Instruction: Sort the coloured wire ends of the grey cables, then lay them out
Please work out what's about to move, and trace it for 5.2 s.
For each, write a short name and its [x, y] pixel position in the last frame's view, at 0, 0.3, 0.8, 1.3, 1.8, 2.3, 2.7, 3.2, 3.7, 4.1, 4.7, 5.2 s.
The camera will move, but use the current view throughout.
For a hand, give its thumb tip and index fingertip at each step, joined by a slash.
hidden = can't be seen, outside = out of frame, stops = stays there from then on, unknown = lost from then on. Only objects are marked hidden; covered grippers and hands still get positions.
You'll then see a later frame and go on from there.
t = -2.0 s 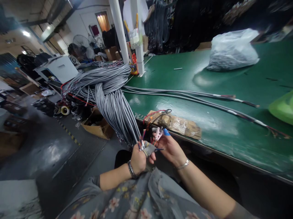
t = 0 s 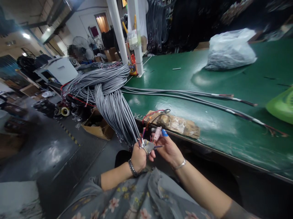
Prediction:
left hand: [155, 141]/[152, 149] [152, 144]/[151, 151] [153, 140]/[153, 147] [155, 140]/[153, 148] [154, 142]/[152, 149] [154, 148]/[150, 154] [161, 159]/[155, 162] [154, 148]/[152, 153] [154, 157]/[150, 161] [146, 144]/[146, 150] [149, 146]/[148, 152] [150, 145]/[147, 152]
right hand: [162, 130]/[155, 132] [161, 130]/[156, 132] [161, 130]/[152, 134] [160, 130]/[152, 134] [160, 130]/[152, 134] [161, 140]/[154, 146] [153, 152]/[155, 154] [153, 151]/[155, 152] [147, 151]/[150, 154] [148, 147]/[151, 151] [149, 145]/[149, 146] [147, 143]/[149, 146]

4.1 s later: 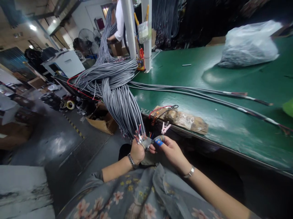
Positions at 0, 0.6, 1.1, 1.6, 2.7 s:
bundle of grey cables with coloured wire ends: [125, 106] [125, 105] [124, 101] [122, 101] [126, 102]
left hand: [152, 137]/[151, 143] [155, 139]/[154, 145] [156, 138]/[153, 145] [152, 137]/[150, 144] [164, 137]/[160, 144]
right hand: [155, 139]/[157, 144] [156, 138]/[155, 139] [154, 136]/[156, 139] [155, 133]/[160, 138] [168, 121]/[159, 128]

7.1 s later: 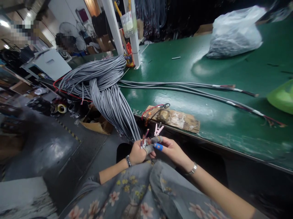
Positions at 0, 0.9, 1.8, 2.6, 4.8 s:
left hand: [158, 145]/[154, 151] [151, 141]/[151, 148] [151, 141]/[150, 148] [157, 140]/[156, 145] [156, 140]/[154, 147]
right hand: [155, 145]/[152, 144] [150, 140]/[154, 143] [156, 140]/[156, 145] [162, 123]/[152, 127] [166, 125]/[153, 132]

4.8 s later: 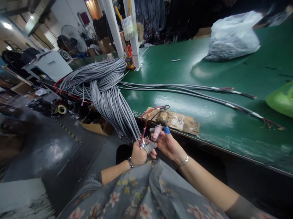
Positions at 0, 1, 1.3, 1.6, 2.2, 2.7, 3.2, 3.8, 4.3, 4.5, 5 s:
right hand: [166, 126]/[153, 133] [156, 144]/[159, 147] [163, 128]/[155, 134] [160, 126]/[153, 129] [163, 124]/[155, 129] [160, 128]/[158, 134] [159, 125]/[155, 129] [160, 126]/[155, 129] unknown

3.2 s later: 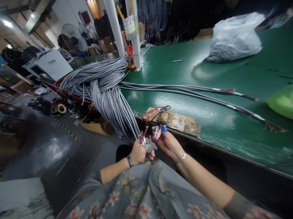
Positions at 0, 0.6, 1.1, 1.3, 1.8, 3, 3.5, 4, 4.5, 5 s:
left hand: [156, 142]/[154, 150] [155, 144]/[152, 149] [157, 141]/[153, 148] [157, 142]/[153, 149] [154, 145]/[152, 150] [134, 146]/[140, 143] [154, 164]/[158, 164] [149, 166]/[158, 165] [138, 155]/[143, 151] [159, 153]/[155, 156]

